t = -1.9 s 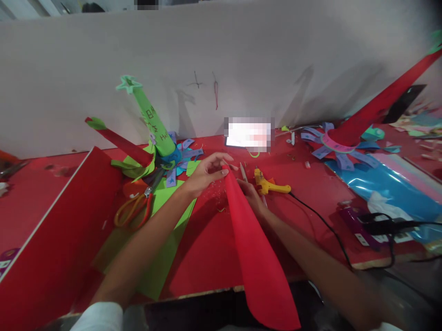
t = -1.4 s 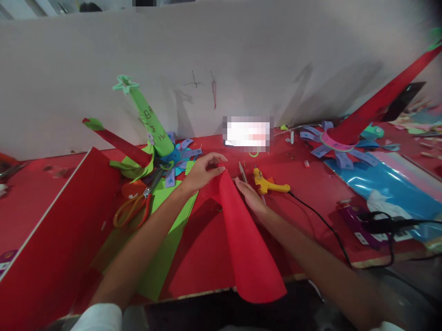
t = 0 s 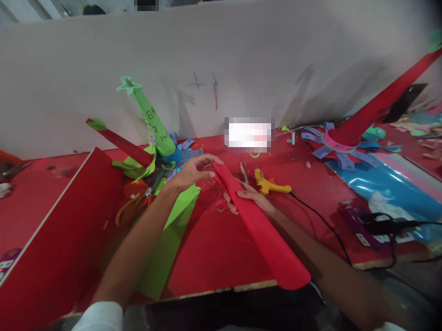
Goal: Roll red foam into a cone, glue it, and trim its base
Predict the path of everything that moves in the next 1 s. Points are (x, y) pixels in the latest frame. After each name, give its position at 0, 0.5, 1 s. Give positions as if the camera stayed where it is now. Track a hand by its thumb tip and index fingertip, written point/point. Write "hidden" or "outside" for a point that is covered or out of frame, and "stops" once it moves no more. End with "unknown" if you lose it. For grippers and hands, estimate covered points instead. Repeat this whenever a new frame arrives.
red foam sheet: (261, 228) (261, 230) (235, 178)
left hand: (217, 175)/(219, 164) (222, 175)/(221, 168) (192, 146)/(188, 145)
right hand: (236, 193)/(228, 184) (234, 193)/(226, 184) (254, 174)/(246, 175)

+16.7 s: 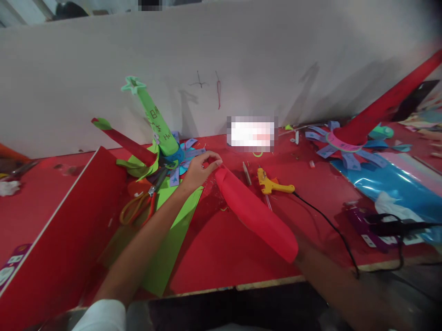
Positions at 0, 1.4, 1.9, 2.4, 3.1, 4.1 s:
red foam sheet: (256, 216) (257, 221) (246, 208) (215, 189) (239, 241) (248, 240)
left hand: (221, 160)/(221, 161) (224, 164)/(223, 165) (213, 157)/(213, 157) (180, 138)/(178, 144) (233, 167)/(227, 172) (235, 175)/(233, 171)

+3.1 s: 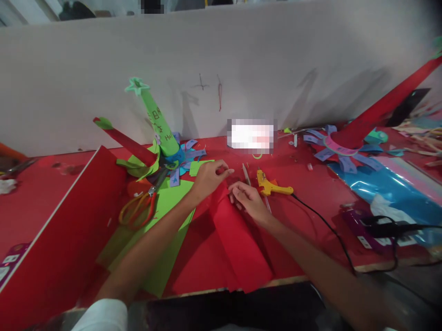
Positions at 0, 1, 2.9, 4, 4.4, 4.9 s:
red foam sheet: (238, 241) (248, 240) (235, 202) (230, 214) (225, 231) (228, 227)
left hand: (234, 168)/(227, 173) (235, 176)/(233, 172) (211, 165)/(218, 159) (204, 180)/(212, 176) (200, 183)/(194, 183) (225, 164)/(214, 172)

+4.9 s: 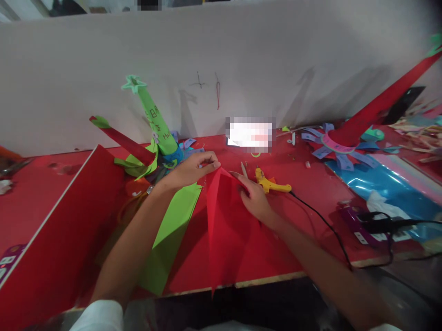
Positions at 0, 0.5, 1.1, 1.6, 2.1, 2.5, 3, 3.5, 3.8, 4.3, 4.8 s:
red foam sheet: (228, 225) (226, 225) (224, 230) (233, 246) (232, 243) (232, 241) (248, 243) (262, 252) (252, 235) (254, 230) (259, 230)
left hand: (224, 163)/(213, 170) (226, 165)/(216, 170) (234, 171)/(225, 167) (234, 181)/(236, 170) (232, 176)/(231, 167) (230, 175)/(228, 164) (227, 175)/(227, 164) (236, 176)/(234, 167) (231, 170)/(229, 163) (220, 170)/(224, 163) (220, 176)/(224, 165)
right hand: (238, 190)/(228, 173) (240, 191)/(228, 172) (235, 183)/(231, 182) (236, 183)/(241, 188) (239, 181)/(245, 186) stops

